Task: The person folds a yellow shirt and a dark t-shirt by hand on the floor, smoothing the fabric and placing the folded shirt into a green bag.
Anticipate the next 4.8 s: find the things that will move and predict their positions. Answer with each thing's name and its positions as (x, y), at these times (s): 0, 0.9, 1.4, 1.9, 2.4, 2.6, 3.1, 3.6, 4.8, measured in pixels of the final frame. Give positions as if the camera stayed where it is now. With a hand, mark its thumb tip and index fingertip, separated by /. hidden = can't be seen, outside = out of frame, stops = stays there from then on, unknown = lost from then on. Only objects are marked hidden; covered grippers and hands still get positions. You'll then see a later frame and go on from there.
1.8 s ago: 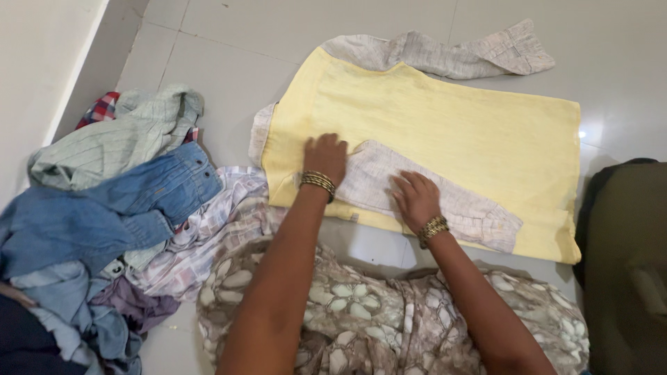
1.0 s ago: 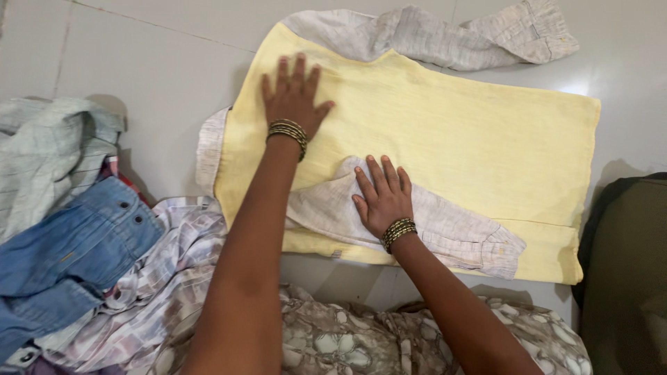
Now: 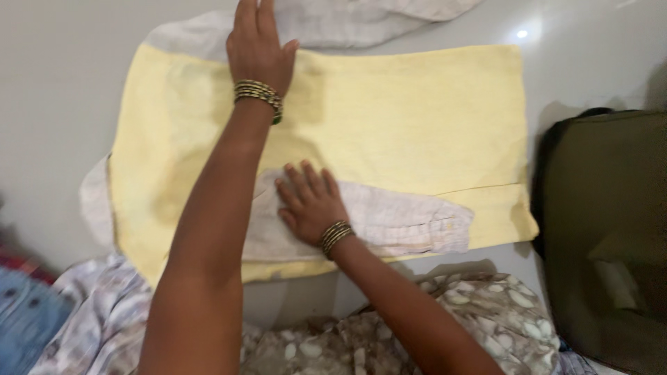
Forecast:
yellow shirt with grey sleeves: (313, 146) (343, 164) (331, 200) (323, 193) (322, 196) (318, 199) (314, 190) (300, 193) (304, 189)
left hand: (298, 43)/outside (267, 115)/(263, 104) (242, 225)/(240, 214) (223, 220)/(225, 210) (222, 229)/(216, 217) (213, 231)/(192, 203) (321, 215)/(306, 182) (377, 194)/(378, 170) (370, 149)/(338, 126)
right hand: (278, 209)/(277, 178) (271, 210)/(274, 179) (407, 172)/(401, 163) (490, 166)/(516, 169) (486, 164)/(489, 160) (482, 180)/(490, 168) (426, 184)/(422, 182) (383, 187)/(381, 167) (440, 137)/(468, 115)

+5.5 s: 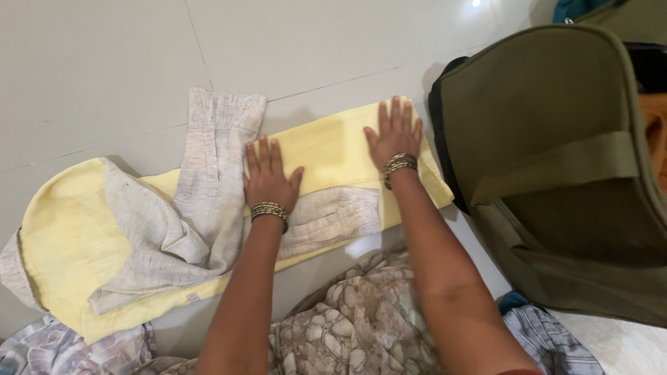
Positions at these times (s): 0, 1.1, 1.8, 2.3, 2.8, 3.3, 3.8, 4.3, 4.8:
yellow shirt with grey sleeves: (231, 214) (266, 210) (272, 213) (282, 217) (267, 225) (272, 215) (269, 215) (269, 216) (277, 211)
left hand: (302, 168)/(273, 140) (211, 189)/(208, 169) (137, 291)/(124, 300) (49, 212)/(57, 233) (25, 224)/(11, 225) (204, 213)/(209, 200) (167, 214)/(159, 193) (143, 214)/(106, 192) (135, 210)/(116, 186)
right hand: (366, 127)/(384, 101) (323, 193)/(333, 160) (328, 192)/(338, 160) (334, 198)/(344, 165) (339, 197)/(350, 165) (219, 211)/(212, 199) (229, 197)/(232, 177) (176, 210)/(183, 169) (142, 219)/(131, 200)

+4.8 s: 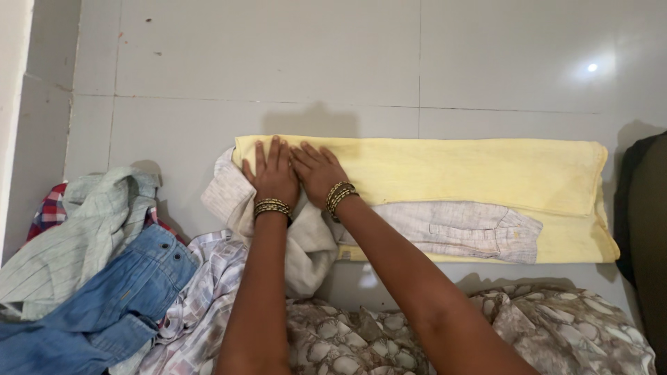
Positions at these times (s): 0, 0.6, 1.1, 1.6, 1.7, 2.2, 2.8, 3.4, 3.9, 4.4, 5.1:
yellow shirt with grey sleeves: (417, 200) (417, 194) (397, 202) (401, 200) (403, 199) (410, 193) (417, 190) (418, 193) (411, 190) (446, 191) (443, 178)
left hand: (292, 165)/(283, 140) (327, 157)/(319, 132) (314, 169)/(297, 146) (388, 191)/(367, 157) (389, 186)/(364, 153) (434, 185)/(428, 155) (427, 184)/(405, 151) (471, 195)/(454, 148) (422, 197)/(409, 164) (374, 222)/(369, 185) (282, 191)/(277, 189)
right hand: (299, 174)/(291, 155) (324, 162)/(324, 137) (386, 162)/(391, 140) (421, 174)/(434, 146) (443, 174)/(458, 147) (447, 176)/(453, 148) (551, 169)/(577, 154) (499, 161)/(514, 135) (546, 174)/(570, 157) (496, 210)/(512, 180) (462, 247)/(461, 218)

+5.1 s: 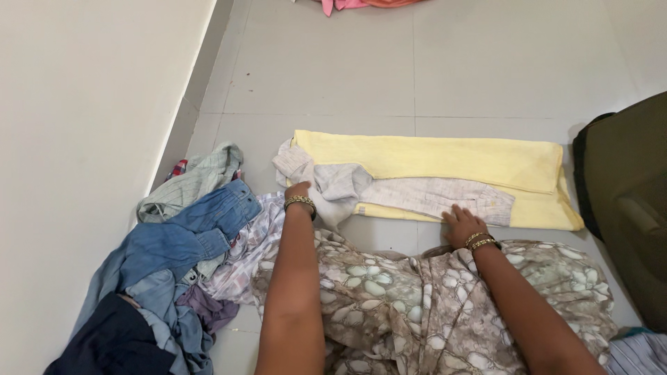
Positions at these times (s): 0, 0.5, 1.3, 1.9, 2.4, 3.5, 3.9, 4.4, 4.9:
yellow shirt with grey sleeves: (425, 179) (415, 184) (408, 184) (408, 185) (404, 179) (404, 182) (401, 175) (389, 180) (378, 187)
left hand: (309, 182)/(307, 184) (387, 204)/(392, 196) (401, 222)/(392, 182) (402, 213)/(406, 212) (396, 207)/(400, 197) (412, 226)/(415, 213) (395, 209)/(398, 198) (335, 174)/(333, 161) (381, 207)/(366, 169)
right hand: (444, 233)/(444, 212) (449, 197)/(421, 199) (433, 238)/(422, 217) (434, 220)/(428, 210) (433, 214)/(430, 210) (431, 222)/(433, 218) (499, 201)/(496, 201) (490, 148)/(461, 152) (431, 255)/(438, 254)

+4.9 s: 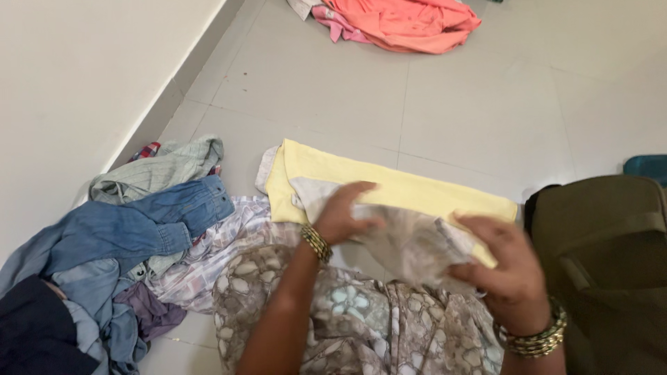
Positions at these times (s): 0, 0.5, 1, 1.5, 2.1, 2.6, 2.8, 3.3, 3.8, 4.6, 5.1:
yellow shirt with grey sleeves: (391, 203) (388, 207) (395, 207) (400, 201) (395, 204) (386, 214) (380, 212) (376, 212) (374, 209) (374, 213) (386, 219)
left hand: (382, 225)/(373, 188) (426, 271)/(424, 258) (401, 252)/(400, 244) (325, 197)/(328, 198) (314, 185)/(309, 184) (321, 153)/(319, 155) (323, 158)/(318, 153) (334, 167)/(333, 155) (346, 203)/(351, 200) (359, 194)/(357, 195) (326, 172)/(321, 164)
right hand: (442, 266)/(448, 266) (464, 307)/(453, 273) (471, 267)/(475, 269) (538, 234)/(537, 224) (512, 215)/(509, 207) (482, 222)/(481, 221) (476, 221)/(479, 223) (471, 224)/(485, 216) (471, 220)/(472, 220) (446, 219)/(449, 211) (418, 225)/(427, 212)

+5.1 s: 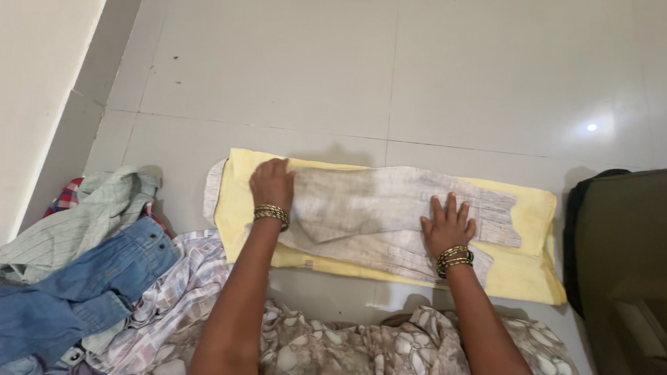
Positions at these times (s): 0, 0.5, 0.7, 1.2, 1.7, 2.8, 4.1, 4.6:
left hand: (294, 174)/(286, 162) (285, 156)/(276, 165) (283, 139)/(275, 132) (363, 204)/(350, 182) (304, 190)/(298, 180) (351, 213)/(341, 186) (366, 230)/(373, 212) (356, 242)/(354, 214)
right hand: (424, 219)/(435, 198) (425, 221)/(435, 199) (425, 220)/(436, 199) (338, 222)/(339, 198) (374, 194)/(391, 179) (356, 206)/(366, 183) (492, 221)/(504, 218) (475, 245)/(490, 237)

